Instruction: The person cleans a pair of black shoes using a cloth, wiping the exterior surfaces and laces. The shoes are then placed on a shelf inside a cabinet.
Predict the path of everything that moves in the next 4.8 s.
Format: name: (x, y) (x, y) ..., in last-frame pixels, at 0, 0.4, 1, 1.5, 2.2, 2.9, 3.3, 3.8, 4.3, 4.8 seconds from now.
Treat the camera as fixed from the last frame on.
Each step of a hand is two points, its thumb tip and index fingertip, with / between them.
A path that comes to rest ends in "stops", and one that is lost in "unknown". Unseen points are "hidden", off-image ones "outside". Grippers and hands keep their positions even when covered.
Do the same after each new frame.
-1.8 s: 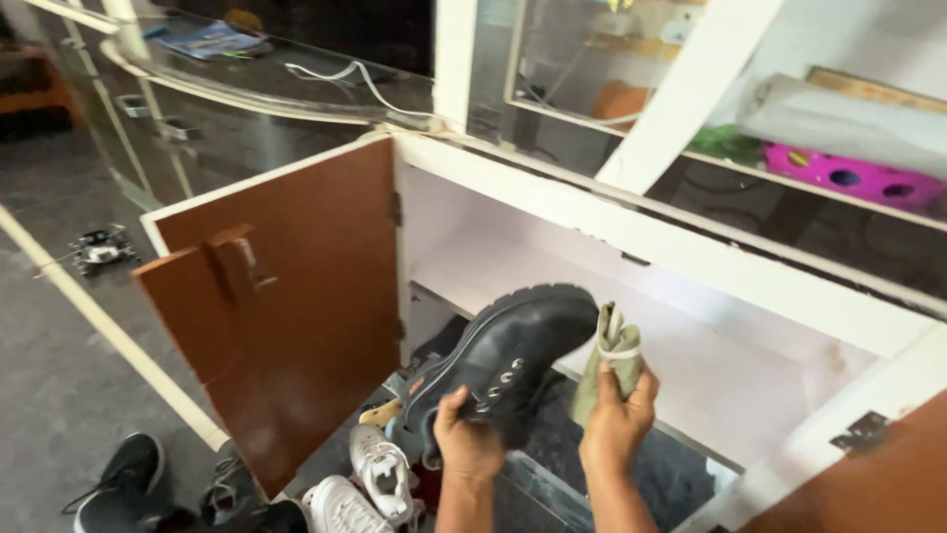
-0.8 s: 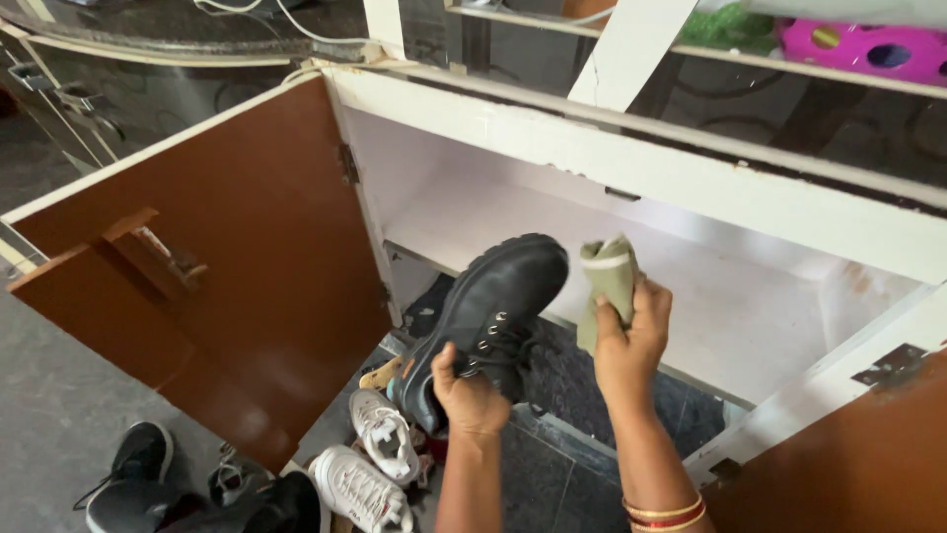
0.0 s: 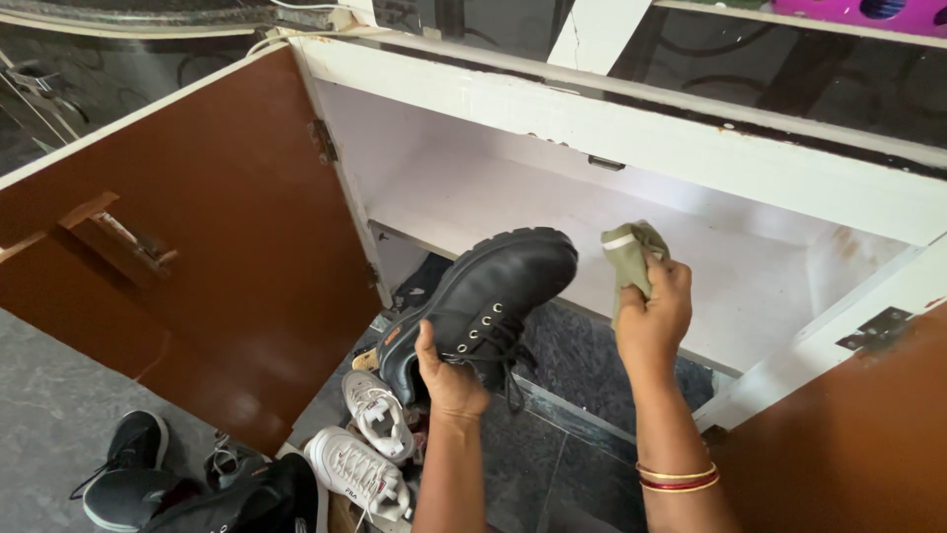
black leather lace-up shoe: (476, 311) (530, 305) (540, 303) (471, 323) (463, 280) (443, 299) (421, 299) (454, 303) (517, 320) (582, 323)
olive green cloth: (632, 259) (470, 301) (458, 304) (577, 269) (473, 300) (368, 401) (516, 335) (556, 312) (589, 350) (643, 365)
left hand: (422, 324)/(460, 297) (466, 334)/(511, 313) (458, 332)/(508, 306) (412, 336)/(474, 298) (375, 351)/(434, 307) (371, 363)/(423, 328) (340, 375)/(395, 317) (358, 350)/(423, 299) (413, 321)/(488, 313) (514, 316)/(532, 336)
right hand: (624, 287)/(634, 249) (487, 338)/(465, 327) (473, 337)/(455, 327) (578, 310)/(563, 272) (476, 337)/(456, 322) (403, 427)/(376, 418) (532, 342)/(517, 322) (557, 308)/(572, 278) (568, 308)/(590, 269) (624, 290)/(649, 292)

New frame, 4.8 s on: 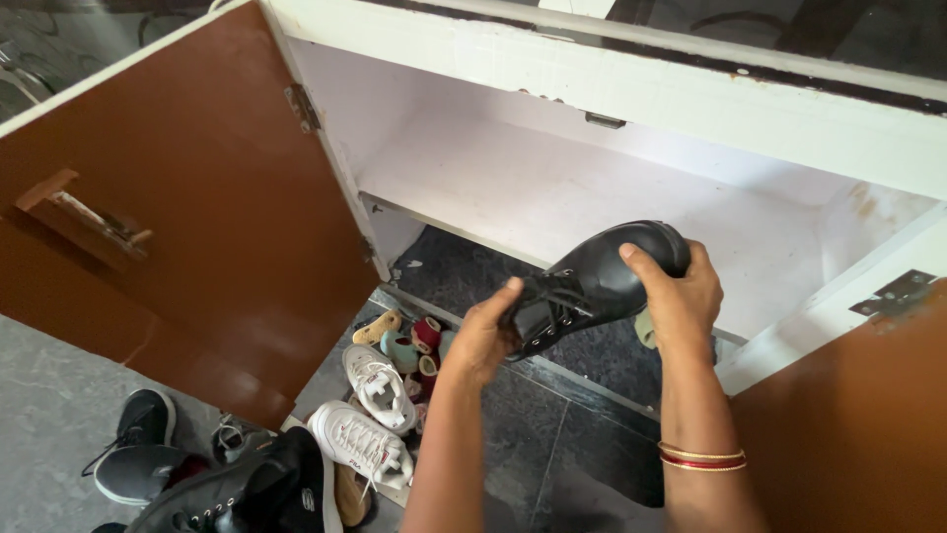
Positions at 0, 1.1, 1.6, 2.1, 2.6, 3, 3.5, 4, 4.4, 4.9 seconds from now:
black leather lace-up shoe: (583, 286) (587, 270) (576, 259) (582, 264) (573, 262) (566, 259) (557, 265) (569, 264) (593, 259) (546, 266)
olive green cloth: (647, 327) (646, 309) (641, 306) (644, 304) (665, 286) (637, 301) (617, 305) (629, 305) (658, 301) (705, 246)
left hand: (512, 280)/(532, 300) (535, 308)/(536, 294) (529, 305)/(525, 291) (506, 298)/(515, 293) (509, 296)/(511, 278) (508, 285)/(506, 262) (494, 282)/(498, 271) (491, 289)/(500, 299) (493, 292)/(503, 299) (518, 304)/(519, 288)
right hand: (627, 250)/(654, 250) (630, 259)/(668, 228) (630, 267)/(670, 222) (629, 264)/(670, 220) (614, 271)/(658, 221) (616, 268)/(659, 218) (596, 265)/(637, 220) (618, 252)/(651, 218) (668, 253)/(699, 219) (688, 229)/(701, 228)

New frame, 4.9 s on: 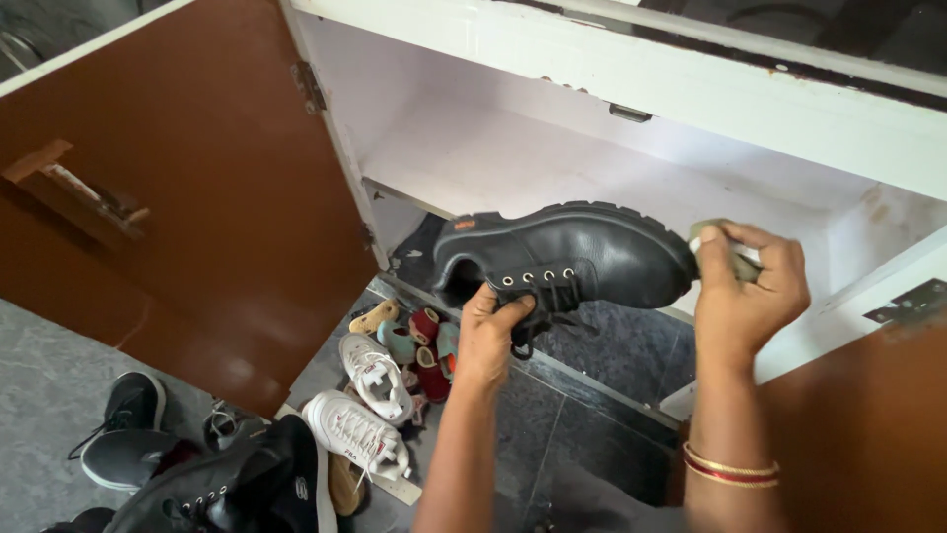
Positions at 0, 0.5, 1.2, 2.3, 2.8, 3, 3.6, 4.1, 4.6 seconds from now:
black leather lace-up shoe: (559, 264) (521, 269) (523, 274) (549, 260) (528, 275) (531, 280) (516, 272) (513, 273) (538, 287)
olive green cloth: (728, 252) (658, 281) (573, 316) (653, 305) (713, 265) (652, 229) (559, 238) (545, 252) (635, 231)
left hand: (528, 301)/(530, 284) (540, 314)/(547, 300) (543, 316)/(546, 307) (486, 296)/(500, 277) (543, 302)/(540, 271) (559, 318)/(559, 288) (543, 319)/(542, 289) (546, 320)/(543, 277) (578, 333)/(584, 315)
right hand: (712, 233)/(725, 233) (552, 292)/(552, 281) (563, 290)/(559, 284) (649, 258)/(656, 237) (771, 236)/(760, 229) (665, 235)/(691, 202) (570, 265)/(558, 232) (548, 265)/(536, 246) (635, 265)/(645, 211)

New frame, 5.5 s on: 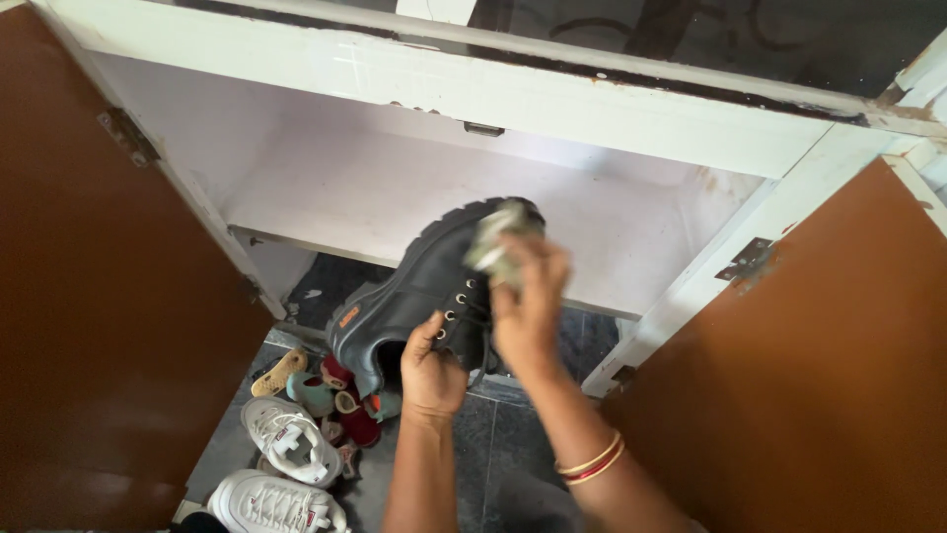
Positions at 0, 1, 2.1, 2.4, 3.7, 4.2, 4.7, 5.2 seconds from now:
black leather lace-up shoe: (426, 296) (434, 280) (335, 281) (298, 289) (468, 252) (429, 256) (504, 299) (449, 244)
olive green cloth: (500, 241) (490, 306) (396, 344) (446, 380) (497, 381) (504, 390) (556, 235) (460, 283)
left hand: (433, 315)/(453, 303) (345, 354)/(427, 310) (287, 340)/(319, 299) (252, 348)/(266, 302) (449, 297)/(417, 281) (411, 300)/(414, 280) (463, 317)/(475, 304) (423, 304)/(451, 303)
right hand: (500, 280)/(497, 244) (491, 278)/(491, 259) (419, 372)/(403, 352) (412, 387)/(420, 332) (490, 320)/(479, 324) (464, 338)/(472, 303) (557, 251)/(568, 225) (468, 333)/(457, 291)

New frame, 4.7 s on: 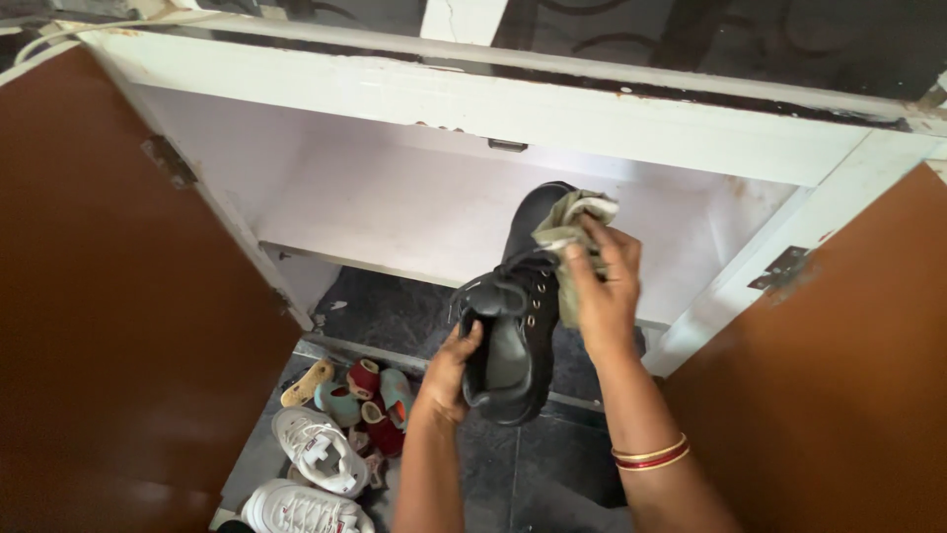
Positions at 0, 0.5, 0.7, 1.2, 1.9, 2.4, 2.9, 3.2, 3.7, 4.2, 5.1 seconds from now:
black leather lace-up shoe: (521, 301) (465, 247) (441, 252) (519, 294) (416, 258) (395, 290) (407, 286) (387, 289) (386, 263) (526, 289) (502, 315)
olive green cloth: (573, 237) (478, 285) (466, 327) (579, 239) (442, 307) (449, 346) (485, 289) (483, 328) (496, 301) (585, 273) (577, 252)
left hand: (480, 319)/(491, 307) (440, 306)/(467, 305) (421, 309)/(459, 299) (476, 317)/(491, 318) (424, 320)/(446, 299) (412, 322)/(442, 294) (409, 309)/(444, 283) (405, 311)/(437, 286) (442, 332)/(428, 306) (465, 368)/(480, 291) (492, 355)/(403, 289)
right hand: (573, 252)/(584, 227) (486, 335)/(476, 293) (490, 372)/(469, 337) (571, 267)/(588, 222) (462, 347)/(446, 303) (458, 367)/(448, 346) (506, 305)/(479, 284) (500, 317)/(471, 310) (493, 328)/(504, 300) (583, 271)/(593, 259) (559, 271)/(579, 243)

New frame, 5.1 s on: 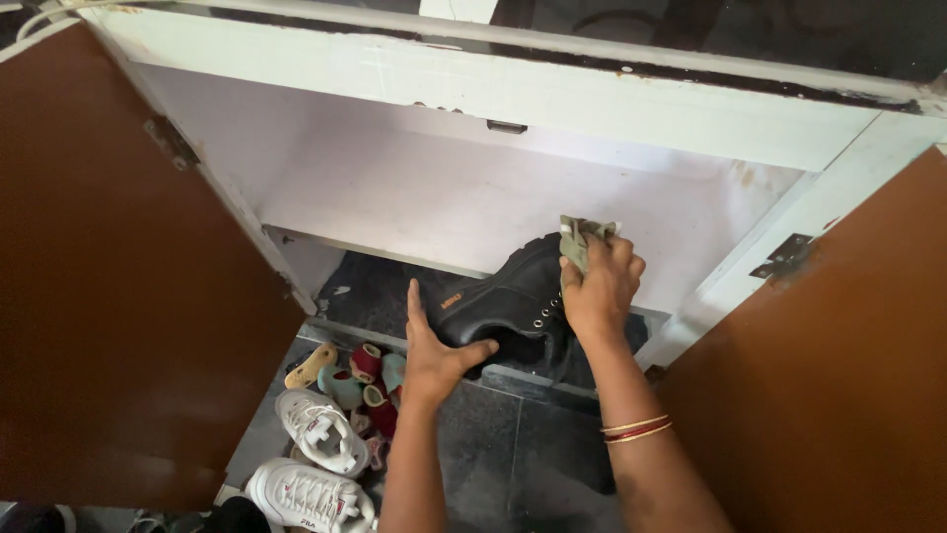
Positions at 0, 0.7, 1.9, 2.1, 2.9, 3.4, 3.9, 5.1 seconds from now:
black leather lace-up shoe: (506, 306) (514, 300) (549, 281) (547, 272) (502, 299) (500, 265) (381, 265) (414, 242)
olive green cloth: (583, 241) (609, 250) (443, 304) (455, 294) (508, 271) (556, 239) (457, 328) (518, 310)
left hand: (495, 347)/(404, 279) (485, 336)/(404, 271) (483, 328)/(407, 282) (481, 325)/(409, 287) (480, 325)/(435, 316) (462, 310)/(447, 316) (409, 310)/(453, 299) (458, 323)/(454, 308)
right hand: (564, 261)/(586, 232) (611, 267)/(615, 244) (459, 331)/(438, 313) (491, 318)/(456, 297) (535, 295)/(519, 277) (547, 271)/(555, 243) (476, 354)/(466, 328) (518, 320)/(512, 287)

